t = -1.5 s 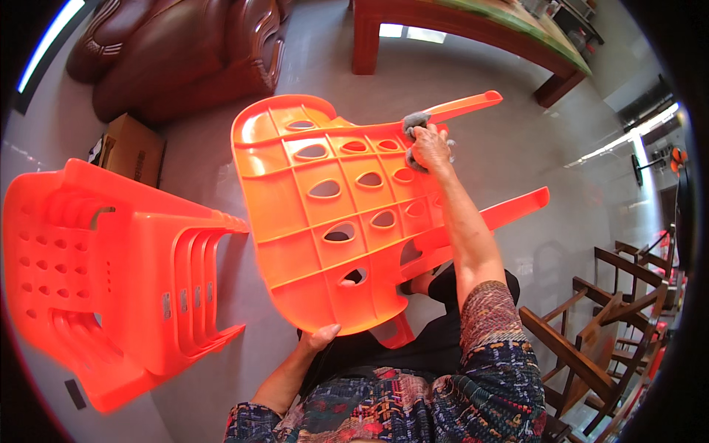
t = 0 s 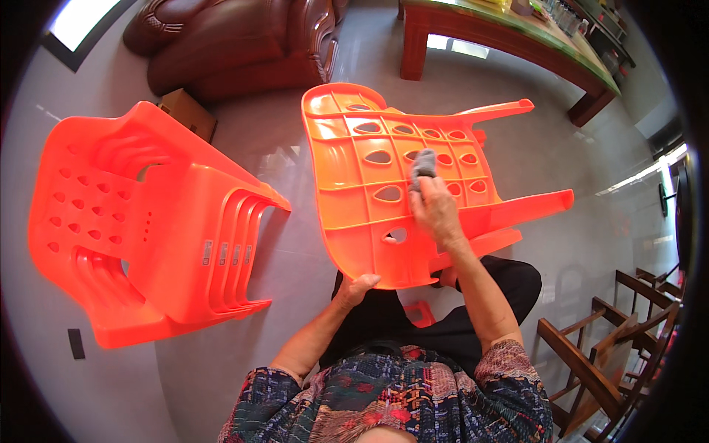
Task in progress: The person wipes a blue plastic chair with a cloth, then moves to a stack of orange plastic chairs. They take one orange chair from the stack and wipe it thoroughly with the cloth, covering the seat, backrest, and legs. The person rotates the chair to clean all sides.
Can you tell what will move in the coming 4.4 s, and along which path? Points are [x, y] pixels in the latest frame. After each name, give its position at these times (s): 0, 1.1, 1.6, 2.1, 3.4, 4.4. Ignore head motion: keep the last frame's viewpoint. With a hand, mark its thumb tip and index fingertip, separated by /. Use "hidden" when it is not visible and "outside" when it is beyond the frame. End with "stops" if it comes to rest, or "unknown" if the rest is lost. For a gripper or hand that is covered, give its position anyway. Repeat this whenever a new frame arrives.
orange plastic armchair: [404, 183] [408, 183] [416, 190] [425, 199] [427, 198] [421, 193]
gray cleaning cloth: [423, 168] [359, 196] [482, 188] [377, 254] [480, 258] [431, 272]
left hand: [377, 278]/[382, 250] [377, 277]/[377, 248] [328, 244]/[342, 221] [328, 231]/[339, 219] [296, 197]/[319, 193] [305, 192]/[326, 186]
right hand: [412, 192]/[417, 187] [368, 229]/[360, 205] [480, 199]/[485, 200] [385, 273]/[387, 256] [480, 260]/[483, 256] [431, 270]/[420, 266]

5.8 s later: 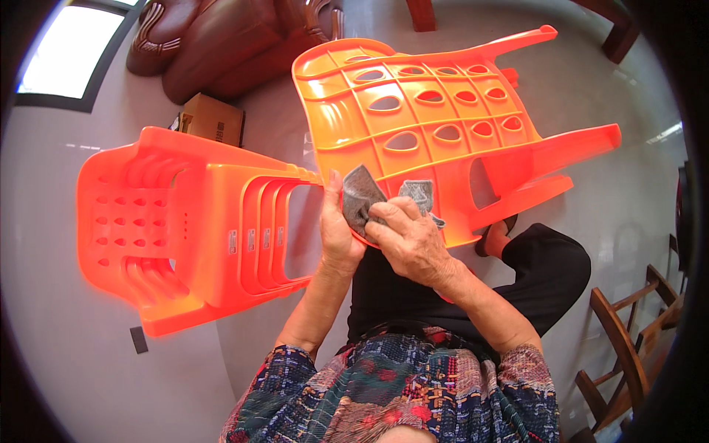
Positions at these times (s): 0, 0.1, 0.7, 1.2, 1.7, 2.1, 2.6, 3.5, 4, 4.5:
orange plastic armchair: [432, 138] [429, 136] [418, 129] [413, 150] [428, 142] [428, 139] [459, 131] [482, 140] [471, 152] [479, 150]
gray cleaning cloth: [374, 197] [364, 181] [364, 184] [472, 127] [510, 109] [531, 118] [565, 116] [459, 155] [437, 65] [406, 110]
left hand: [322, 179]/[354, 176] [316, 180]/[354, 168] [322, 189]/[354, 171] [301, 112]/[331, 108] [313, 93]/[329, 88] [302, 106]/[311, 99] [342, 184]/[349, 173] [353, 203]/[358, 175] [367, 214]/[366, 184] [349, 207]/[370, 179]
right hand: [380, 240]/[376, 228] [372, 217]/[362, 205] [368, 204]/[361, 193] [491, 130]/[489, 119] [530, 120]/[532, 115] [543, 112]/[538, 113] [585, 124]/[586, 119] [448, 195]/[447, 178] [442, 61]/[447, 63] [392, 152]/[396, 127]

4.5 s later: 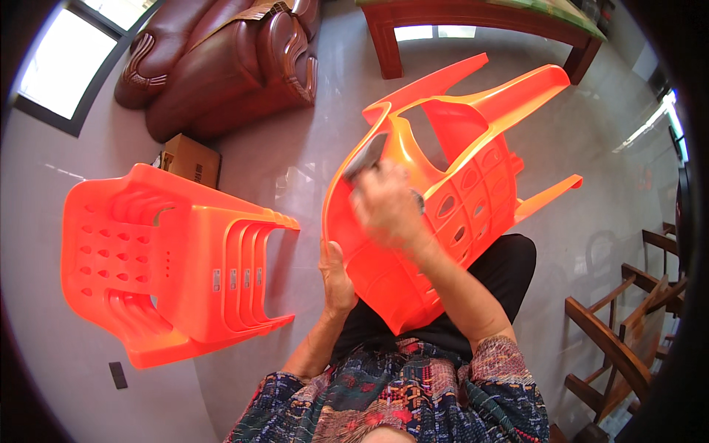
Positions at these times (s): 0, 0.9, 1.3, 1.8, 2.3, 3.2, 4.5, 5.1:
orange plastic armchair: [432, 188] [442, 195] [468, 190] [477, 193] [514, 173] [505, 154] [519, 177] [517, 174]
gray cleaning cloth: [370, 161] [447, 172] [429, 200] [451, 149] [469, 179] [440, 114] [471, 186] [461, 185]
left hand: [325, 242]/[342, 219] [342, 242]/[353, 221] [377, 214]/[380, 191] [409, 268]/[405, 223] [458, 236]/[464, 192] [443, 262]/[448, 207] [442, 250]/[453, 205] [433, 253]/[440, 202]
right hand: [359, 196]/[362, 175] [440, 186]/[445, 171] [421, 214]/[424, 201] [442, 125]/[448, 121] [461, 154]/[460, 147] [435, 100]/[455, 98] [467, 179]/[468, 155] [463, 183]/[468, 160]

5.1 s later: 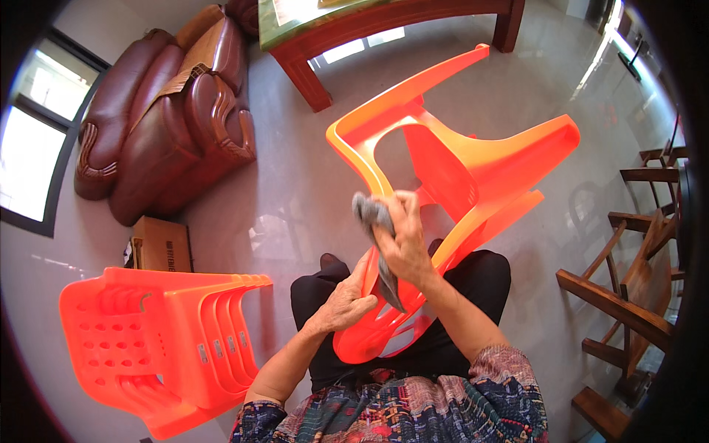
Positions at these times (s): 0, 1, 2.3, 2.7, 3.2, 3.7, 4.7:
orange plastic armchair: [443, 188] [439, 185] [453, 188] [452, 183] [455, 179] [443, 172] [447, 195]
gray cleaning cloth: [377, 227] [445, 139] [472, 199] [545, 157] [552, 141] [471, 147] [395, 167]
left hand: [370, 298]/[366, 245] [369, 299]/[371, 249] [363, 288]/[370, 239] [360, 296]/[362, 247] [361, 306]/[370, 252] [374, 312]/[376, 260] [391, 309]/[388, 259]
right hand: [379, 224]/[377, 198] [447, 154]/[446, 138] [478, 198]/[483, 193] [560, 160]/[571, 147] [555, 147]/[554, 134] [475, 147]/[481, 148] [393, 186]/[384, 170]

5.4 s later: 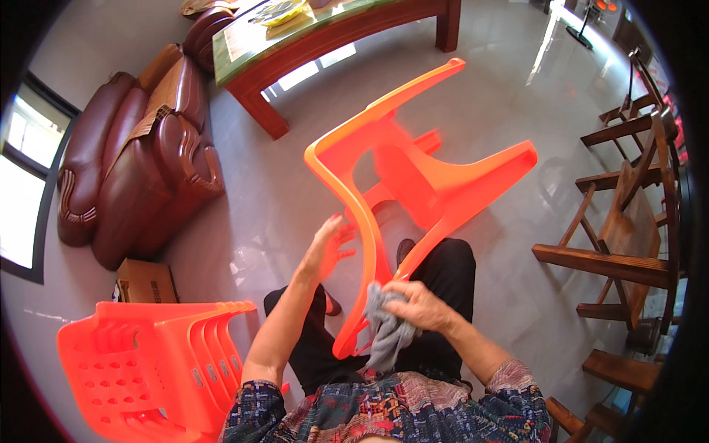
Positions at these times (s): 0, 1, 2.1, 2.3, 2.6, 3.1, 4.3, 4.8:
orange plastic armchair: [410, 188] [382, 126] [380, 153] [380, 155] [374, 154] [374, 159] [397, 148] [402, 135]
gray cleaning cloth: [385, 323] [413, 144] [393, 189] [388, 213] [417, 230] [464, 233] [519, 163] [497, 214]
left hand: [339, 220]/[347, 215] [357, 131]/[349, 117] [319, 209]/[324, 194] [313, 209]/[319, 192] [302, 214]/[307, 199] [299, 223]/[305, 213] [353, 210]/[357, 183] [375, 190]/[380, 161]
right hand: [384, 308]/[377, 302] [410, 126]/[420, 120] [413, 162]/[405, 154] [401, 190]/[395, 184] [404, 213]/[400, 216] [463, 220]/[463, 220] [520, 168]/[524, 154] [501, 204]/[497, 201]

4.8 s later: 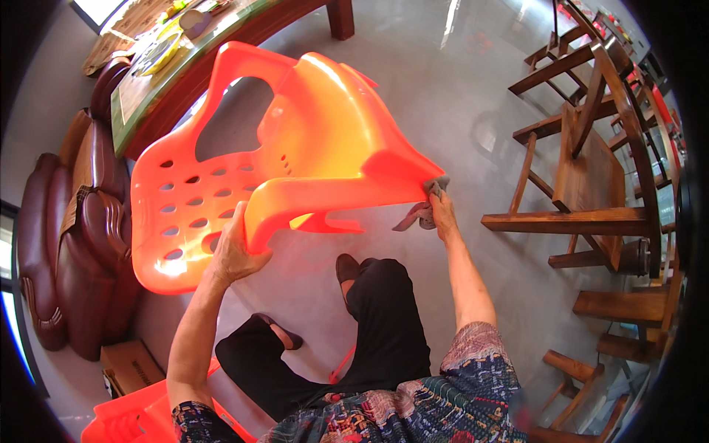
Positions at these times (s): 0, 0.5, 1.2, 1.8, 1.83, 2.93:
orange plastic armchair: [288, 161] [277, 140] [236, 151] [223, 168] [226, 169] [226, 184]
gray cleaning cloth: [428, 205] [390, 215] [326, 228] [271, 267] [272, 264] [339, 77]
left hand: [265, 243]/[261, 209] [271, 201]/[266, 170] [256, 232]/[261, 202] [215, 266]/[223, 252] [214, 267]/[223, 251] [239, 265]/[224, 255]
right hand: [430, 193]/[425, 190] [394, 196]/[392, 194] [324, 206]/[313, 201] [269, 267]/[262, 257] [271, 259]/[265, 248] [332, 71]/[334, 58]

